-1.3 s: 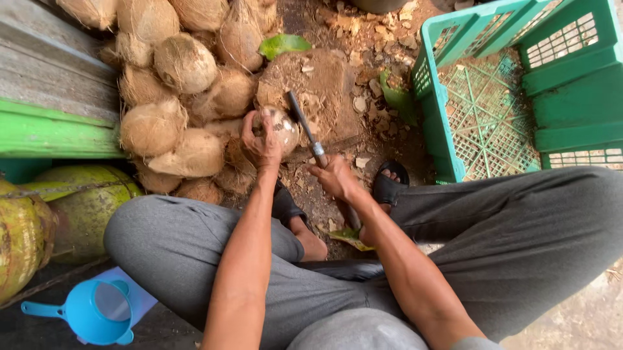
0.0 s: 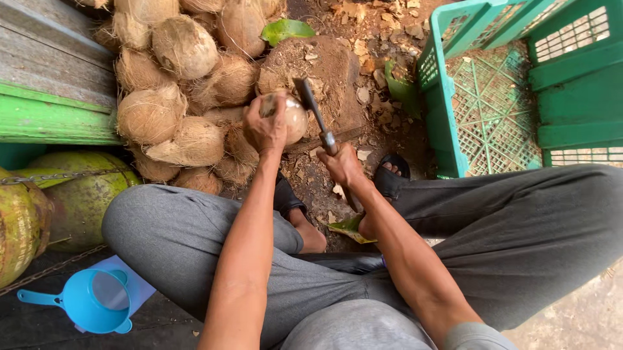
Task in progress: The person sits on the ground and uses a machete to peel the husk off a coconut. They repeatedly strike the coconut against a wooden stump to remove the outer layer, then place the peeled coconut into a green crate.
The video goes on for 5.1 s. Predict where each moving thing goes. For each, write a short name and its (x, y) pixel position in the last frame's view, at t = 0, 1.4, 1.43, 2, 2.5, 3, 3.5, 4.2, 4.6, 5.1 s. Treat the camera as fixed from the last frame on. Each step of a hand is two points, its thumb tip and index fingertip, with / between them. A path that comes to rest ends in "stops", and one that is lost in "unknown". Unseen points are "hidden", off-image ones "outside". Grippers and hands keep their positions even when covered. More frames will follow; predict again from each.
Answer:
partly shelled coconut: (283, 118) (282, 126) (281, 126) (282, 129) (283, 129) (281, 126) (280, 128) (279, 137) (281, 128) (283, 127)
machete with wooden handle: (329, 143) (336, 137) (331, 141) (324, 144) (333, 137) (316, 150) (318, 145) (324, 149) (325, 146) (323, 153)
left hand: (280, 103)/(268, 105) (268, 100)/(264, 106) (267, 99)/(265, 107) (268, 111)/(266, 109) (263, 106)/(268, 117) (263, 103)/(265, 112) (262, 100)/(264, 112) (258, 104)/(263, 116) (263, 106)/(270, 115) (258, 103)/(245, 104)
right hand: (318, 156)/(329, 170) (321, 150)/(335, 165) (317, 153)/(332, 168) (312, 155)/(325, 172) (315, 154)/(317, 166) (310, 161)/(321, 174) (304, 155)/(319, 171) (311, 159)/(323, 169) (311, 158)/(323, 172) (314, 166)/(325, 177)

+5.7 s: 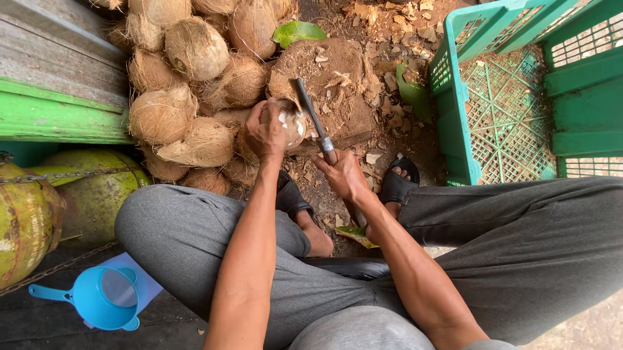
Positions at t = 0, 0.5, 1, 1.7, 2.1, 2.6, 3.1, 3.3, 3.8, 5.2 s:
partly shelled coconut: (283, 123) (281, 129) (283, 129) (282, 122) (283, 131) (285, 129) (285, 129) (287, 137) (291, 123) (291, 123)
machete with wooden handle: (326, 145) (320, 151) (332, 143) (323, 147) (341, 141) (329, 152) (333, 150) (336, 156) (338, 142) (332, 145)
left hand: (270, 103)/(271, 107) (272, 111)/(270, 114) (273, 107)/(267, 109) (273, 101)/(272, 109) (268, 102)/(276, 108) (278, 107)/(273, 120) (280, 113)/(274, 123) (281, 112)/(273, 120) (282, 101)/(278, 118) (275, 98)/(273, 113)
right hand: (313, 159)/(329, 175) (310, 160)/(326, 176) (317, 150)/(328, 165) (319, 163)/(329, 171) (327, 153)/(340, 168) (317, 162)/(329, 176) (326, 170)/(344, 180) (325, 173)/(341, 179) (324, 166)/(337, 175) (325, 151)/(326, 165)

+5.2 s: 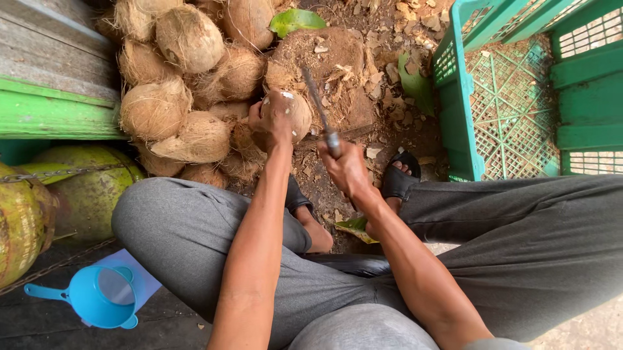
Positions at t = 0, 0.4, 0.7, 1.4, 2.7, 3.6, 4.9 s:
partly shelled coconut: (289, 117) (287, 119) (287, 116) (284, 119) (284, 130) (285, 121) (284, 130)
machete with wooden handle: (331, 140) (336, 136) (327, 140) (330, 139) (329, 154) (343, 139) (336, 146)
left hand: (272, 91)/(270, 107) (270, 93)/(265, 101) (273, 91)/(270, 99) (271, 95)/(271, 102) (283, 109)/(274, 104) (266, 102)/(271, 106) (265, 105)/(273, 109)
right hand: (324, 146)/(326, 160) (324, 147)/(337, 163) (317, 149)/(335, 165) (317, 151)/(332, 168) (316, 171)/(331, 181) (324, 156)/(336, 173) (322, 160)/(334, 171)

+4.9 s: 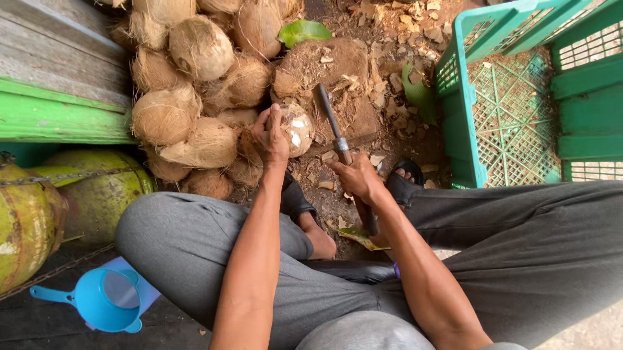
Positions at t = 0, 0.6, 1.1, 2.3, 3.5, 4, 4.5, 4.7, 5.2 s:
partly shelled coconut: (291, 130) (289, 130) (286, 133) (288, 128) (293, 116) stops
machete with wooden handle: (342, 147) (339, 141) (329, 146) (332, 140) (340, 142) (336, 139) (332, 141) (350, 126) (351, 127)
left hand: (273, 105)/(280, 110) (272, 106)/(279, 112) (268, 111)/(278, 111) (277, 104)/(275, 113) (282, 87)/(284, 99) (279, 92)/(282, 98) (280, 91)/(281, 99) (280, 97)/(283, 104) (279, 84)/(281, 96)
right hand: (328, 161)/(339, 171) (327, 155)/(339, 171) (317, 162)/(331, 174) (321, 164)/(334, 175) (326, 152)/(334, 167) (328, 159)/(336, 172) (319, 155)/(332, 169) (330, 137)/(339, 157) (334, 142)/(336, 150)

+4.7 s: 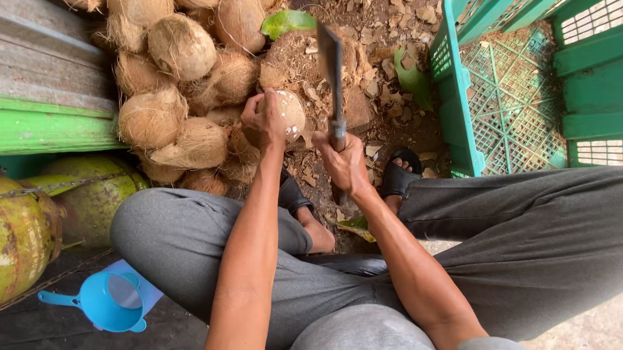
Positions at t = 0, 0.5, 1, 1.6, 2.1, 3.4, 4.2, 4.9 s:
machete with wooden handle: (338, 127) (340, 128) (338, 130) (340, 122) (329, 133) (333, 133) (332, 135) (332, 140)
left hand: (268, 99)/(272, 107) (266, 87)/(270, 98) (266, 87)/(269, 97) (268, 91)/(272, 105) (266, 95)/(270, 108) (265, 99)/(269, 111) (261, 96)/(267, 114) (267, 99)/(271, 110)

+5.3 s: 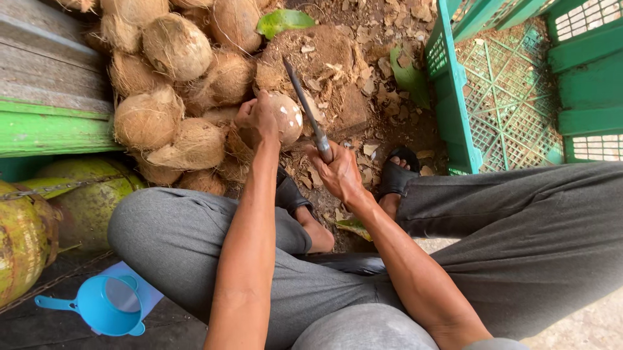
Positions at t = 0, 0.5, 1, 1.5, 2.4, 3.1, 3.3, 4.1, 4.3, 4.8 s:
left hand: (262, 99)/(266, 109) (259, 100)/(265, 107) (255, 100)/(252, 107) (261, 102)/(262, 116) (261, 101)/(263, 115) (272, 92)/(273, 101) (275, 94)/(274, 101) (263, 97)/(266, 115) (265, 90)/(267, 104) (267, 101)/(268, 110)

